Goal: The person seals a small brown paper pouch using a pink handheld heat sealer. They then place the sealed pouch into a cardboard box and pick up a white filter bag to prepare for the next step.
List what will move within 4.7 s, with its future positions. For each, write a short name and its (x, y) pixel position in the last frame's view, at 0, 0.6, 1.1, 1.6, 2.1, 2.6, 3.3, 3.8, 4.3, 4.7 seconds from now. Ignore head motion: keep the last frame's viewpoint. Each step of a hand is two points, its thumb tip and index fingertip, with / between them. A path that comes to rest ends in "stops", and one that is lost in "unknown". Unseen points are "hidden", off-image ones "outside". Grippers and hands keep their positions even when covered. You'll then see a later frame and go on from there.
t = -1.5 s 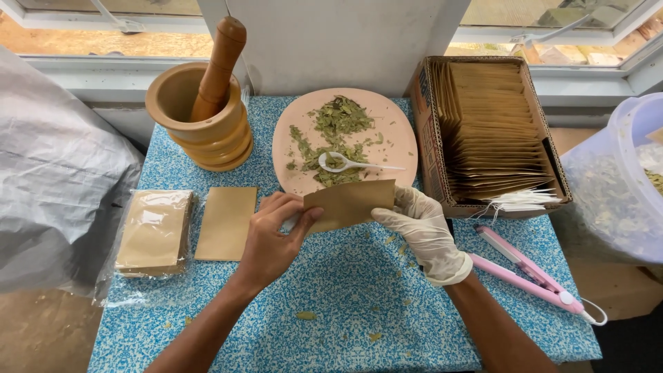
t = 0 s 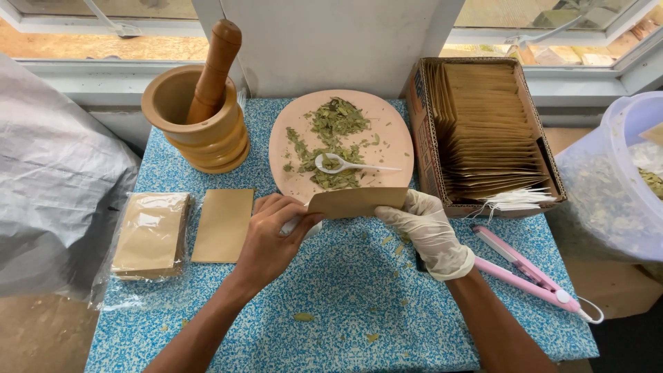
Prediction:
brown paper pouch: (356, 202) (358, 203) (360, 207) (355, 210) (353, 214) (352, 217) (349, 217) (347, 217) (358, 204) (358, 204)
left hand: (321, 218)/(313, 218) (321, 219)/(314, 218) (323, 221)/(316, 220) (322, 220)/(317, 212) (317, 217)/(313, 217) (313, 214)/(313, 215) (309, 209)/(307, 214) (306, 206)/(307, 212) (316, 216)/(312, 215) (316, 218)/(311, 215)
right hand: (372, 209)/(378, 197) (365, 216)/(371, 201) (366, 223)/(369, 210) (362, 207)/(360, 204) (365, 216)/(366, 212) (369, 220)/(368, 219) (369, 216)/(369, 216) (367, 223)/(368, 216) (377, 205)/(376, 206) (376, 203)/(373, 202)

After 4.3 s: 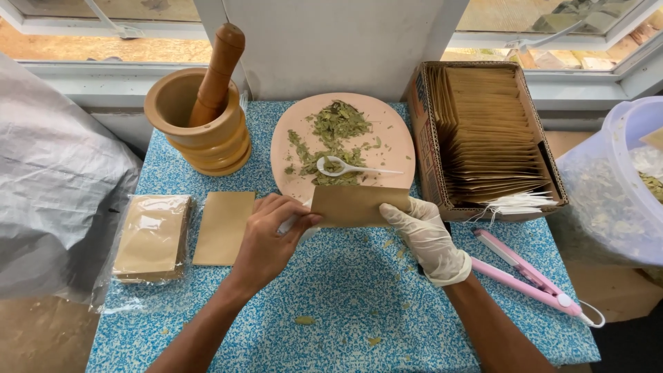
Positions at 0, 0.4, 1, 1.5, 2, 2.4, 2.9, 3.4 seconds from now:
brown paper pouch: (359, 206) (360, 207) (353, 209) (347, 216) (342, 218) (341, 216) (348, 216) (352, 220)
small white filter bag: (296, 222) (301, 222) (290, 211) (285, 210) (283, 211) (283, 210) (287, 214) (293, 219)
left hand: (318, 218)/(314, 217) (318, 220)/(313, 217) (314, 214)/(308, 208) (305, 206)/(306, 208) (299, 203)/(304, 210) (300, 203)/(302, 205) (309, 209)/(306, 209) (316, 221)/(309, 213)
right hand: (379, 208)/(378, 208) (377, 205)/(375, 204) (371, 228)/(375, 218) (363, 234)/(364, 224) (361, 233)/(360, 216) (366, 233)/(363, 218) (364, 237)/(359, 223) (370, 242)/(358, 219)

